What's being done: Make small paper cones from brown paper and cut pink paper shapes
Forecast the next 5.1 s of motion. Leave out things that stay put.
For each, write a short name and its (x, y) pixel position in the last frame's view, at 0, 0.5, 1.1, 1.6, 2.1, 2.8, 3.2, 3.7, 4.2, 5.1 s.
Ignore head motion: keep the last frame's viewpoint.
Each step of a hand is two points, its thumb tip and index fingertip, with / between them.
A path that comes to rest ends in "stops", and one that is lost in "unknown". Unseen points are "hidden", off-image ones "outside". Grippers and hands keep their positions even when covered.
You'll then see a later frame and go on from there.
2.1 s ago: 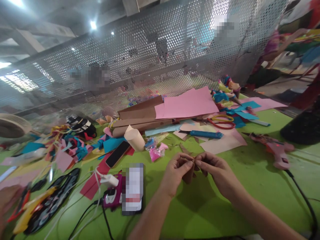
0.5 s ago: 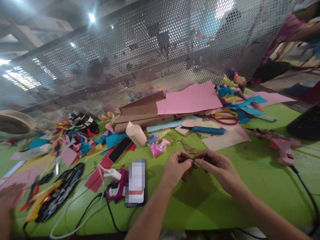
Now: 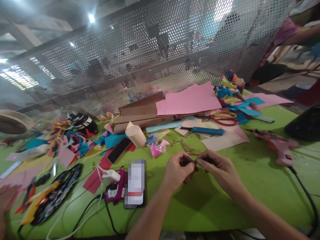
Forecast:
left hand: (198, 165)/(192, 164) (197, 162)/(190, 162) (191, 156)/(188, 155) (188, 155)/(188, 157) (186, 155)/(189, 156) (190, 158)/(190, 158) (190, 158)/(190, 158) (190, 159)/(191, 160) (192, 159)/(191, 159) (189, 157)/(190, 157)
right hand: (195, 159)/(198, 165) (200, 154)/(199, 157) (190, 165)/(189, 166) (192, 166)/(191, 170) (194, 166)/(190, 166) (194, 166)/(192, 172) (194, 166)/(192, 170) (194, 168)/(191, 166) (195, 166)/(192, 170) (196, 166)/(191, 167)

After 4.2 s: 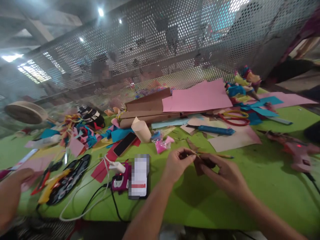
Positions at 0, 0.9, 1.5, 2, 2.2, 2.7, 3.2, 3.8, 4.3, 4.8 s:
brown paper cone: (199, 165) (198, 165) (198, 165) (198, 164) (198, 165) (198, 164) (199, 165) (199, 164) (195, 154) (202, 159)
left hand: (198, 156)/(196, 156) (194, 154)/(195, 154) (193, 153)/(192, 154) (193, 152)/(192, 155) (193, 153)/(192, 155) (193, 154)/(192, 155) (195, 154)/(193, 155) (195, 155)/(193, 156) (186, 146)/(182, 149) (196, 151)/(194, 148)
right hand: (200, 164)/(197, 168) (200, 164)/(196, 165) (199, 164)/(194, 163) (200, 164)/(194, 163) (200, 164)/(194, 164) (200, 164)/(195, 166) (200, 164)/(194, 163) (200, 164)/(195, 164) (206, 158)/(199, 151) (212, 158)/(206, 156)

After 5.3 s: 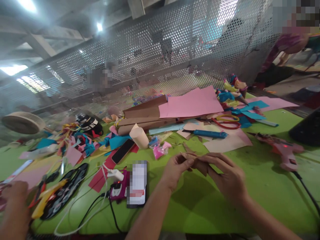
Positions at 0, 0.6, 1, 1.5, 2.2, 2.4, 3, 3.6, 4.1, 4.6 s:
left hand: (197, 160)/(195, 157) (201, 164)/(199, 160) (200, 164)/(198, 159) (198, 162)/(197, 159) (197, 160)/(197, 160) (196, 160)/(195, 160) (195, 159)/(193, 160) (194, 159)/(192, 160) (191, 164)/(193, 147) (196, 166)/(201, 157)
right hand: (205, 161)/(197, 160) (209, 162)/(200, 161) (209, 160)/(203, 162) (208, 161)/(202, 161) (208, 161)/(201, 162) (208, 161)/(202, 162) (210, 161)/(203, 162) (210, 161)/(203, 163) (207, 161)/(204, 161) (208, 161)/(204, 158)

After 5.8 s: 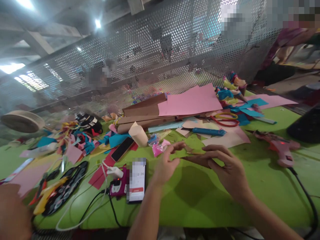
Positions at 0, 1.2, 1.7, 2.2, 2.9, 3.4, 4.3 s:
brown paper cone: (198, 160) (200, 155) (202, 155) (205, 156) (204, 155) (203, 155) (196, 157)
left hand: (180, 160)/(186, 144) (195, 158)/(198, 152) (195, 161)/(199, 152) (195, 163)/(200, 153) (195, 164)/(201, 152) (193, 164)/(200, 150) (194, 166)/(196, 152)
right hand: (208, 156)/(202, 160) (199, 157)/(197, 158) (198, 160)/(198, 163) (197, 162)/(196, 160) (197, 161)/(197, 165) (195, 161)/(197, 165) (195, 161)/(196, 163)

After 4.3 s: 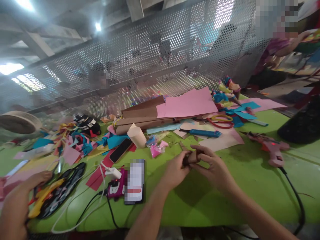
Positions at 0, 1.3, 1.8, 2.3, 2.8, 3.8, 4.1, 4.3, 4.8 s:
brown paper cone: (193, 158) (175, 150) (176, 152) (179, 154) (184, 157) stops
yellow pencil: hidden (194, 157) (205, 160) (206, 161) (207, 162) (204, 159) stops
left hand: (191, 167)/(193, 153) (173, 156)/(168, 147) (189, 153)/(185, 150) (181, 140)/(183, 140) (176, 128)/(178, 125) (171, 138)/(168, 134) (178, 136)/(179, 135) (184, 141)/(185, 141) (183, 138)/(185, 139)
right hand: (191, 161)/(193, 163) (202, 157)/(200, 150) (211, 152)/(210, 148) (213, 153)/(211, 149) (223, 157)/(223, 152) (218, 155)/(217, 151) stops

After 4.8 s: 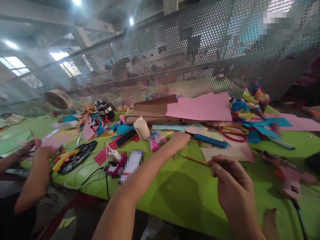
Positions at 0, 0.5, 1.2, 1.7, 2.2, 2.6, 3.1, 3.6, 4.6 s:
yellow pencil: (197, 161) (197, 160) (198, 161) (197, 161) (201, 162) (198, 162) (185, 159) stops
brown paper scrap: hidden hidden hidden hidden hidden (192, 128) (242, 147) hidden hidden
left hand: (186, 140)/(188, 141) (191, 142)/(191, 142) (190, 141)/(190, 141) (190, 138)/(190, 137) (193, 140)/(195, 141) (190, 132)/(191, 132) (234, 142)/(237, 140) (211, 165)/(211, 160) (191, 161)/(197, 157)
right hand: (213, 163)/(215, 159) (213, 163)/(215, 160) (214, 164)/(216, 160) (214, 163)/(215, 159) (213, 162)/(214, 159) (211, 161)/(212, 157) (186, 189)/(186, 187) (181, 190)/(177, 187) (206, 170)/(192, 160)

